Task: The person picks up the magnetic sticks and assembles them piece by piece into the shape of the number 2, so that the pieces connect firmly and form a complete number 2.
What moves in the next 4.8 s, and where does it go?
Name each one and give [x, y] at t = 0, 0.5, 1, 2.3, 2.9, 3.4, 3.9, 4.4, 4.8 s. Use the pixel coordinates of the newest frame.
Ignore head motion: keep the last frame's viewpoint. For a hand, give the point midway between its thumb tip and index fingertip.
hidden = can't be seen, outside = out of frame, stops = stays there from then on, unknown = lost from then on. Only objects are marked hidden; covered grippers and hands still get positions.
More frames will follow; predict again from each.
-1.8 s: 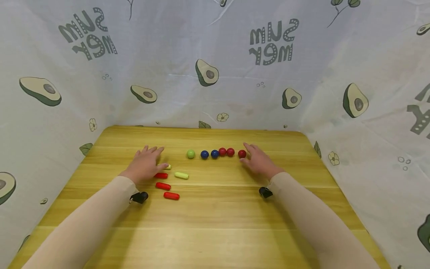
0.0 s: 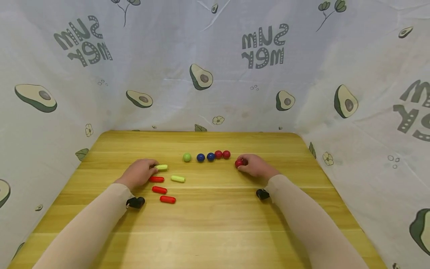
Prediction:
yellow magnetic stick: [161, 167] [173, 165] [187, 164] [212, 166] [217, 167] [221, 167] stops
left hand: [165, 169] [177, 166] [191, 165] [217, 167] [223, 168] [227, 168] [227, 168] [227, 168] [218, 167]

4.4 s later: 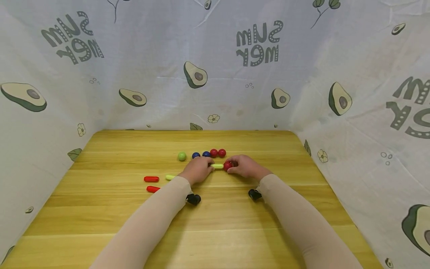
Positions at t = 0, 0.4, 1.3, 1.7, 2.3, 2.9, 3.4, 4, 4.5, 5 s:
green magnetic ball: [182, 156] [182, 156] [182, 156] [182, 156] [182, 156] [181, 158] [181, 160] [184, 162] [190, 164] [196, 166]
left hand: [222, 167] [214, 166] [188, 156] [190, 157] [191, 156] [190, 157] [190, 160] [194, 163] [200, 166] [206, 167]

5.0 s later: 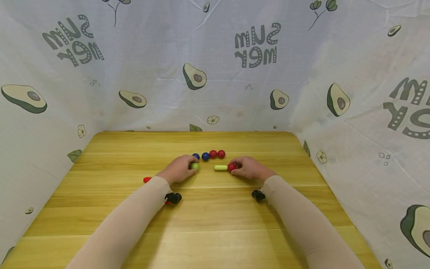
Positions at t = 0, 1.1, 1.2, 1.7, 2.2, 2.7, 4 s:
green magnetic ball: [195, 167] [208, 168] [208, 168] [210, 168] [210, 168] [210, 167] [207, 166]
left hand: [205, 168] [218, 169] [218, 169] [220, 169] [220, 169] [220, 168] [214, 165]

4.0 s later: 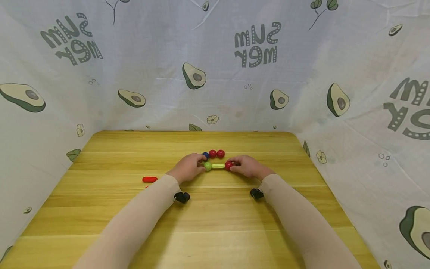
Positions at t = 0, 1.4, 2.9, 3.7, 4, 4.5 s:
yellow magnetic stick: hidden [172, 179] [190, 177] [212, 176] [218, 175] [220, 174]
left hand: [213, 165] [180, 180] [198, 179] [221, 178] [226, 178] [229, 177]

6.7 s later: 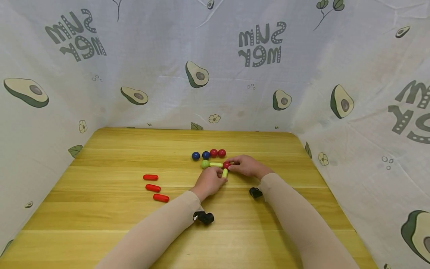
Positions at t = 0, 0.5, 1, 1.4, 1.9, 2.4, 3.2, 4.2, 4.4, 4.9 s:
blue magnetic ball: [196, 156] [196, 156] [196, 156] [196, 156] [196, 156] [196, 156] [194, 158] [193, 161] [193, 162] [195, 166]
left hand: [233, 178] [234, 178] [234, 178] [231, 175] [205, 155] [206, 157] [204, 157] [202, 161] [203, 162] [205, 167]

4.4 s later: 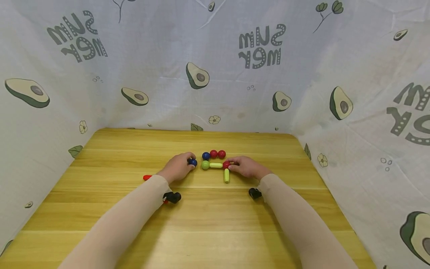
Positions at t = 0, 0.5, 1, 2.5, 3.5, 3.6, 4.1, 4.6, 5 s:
blue magnetic ball: [193, 163] [195, 167] [201, 176] [220, 187] [223, 185] stops
left hand: [203, 163] [205, 168] [211, 177] [230, 188] [233, 187] stops

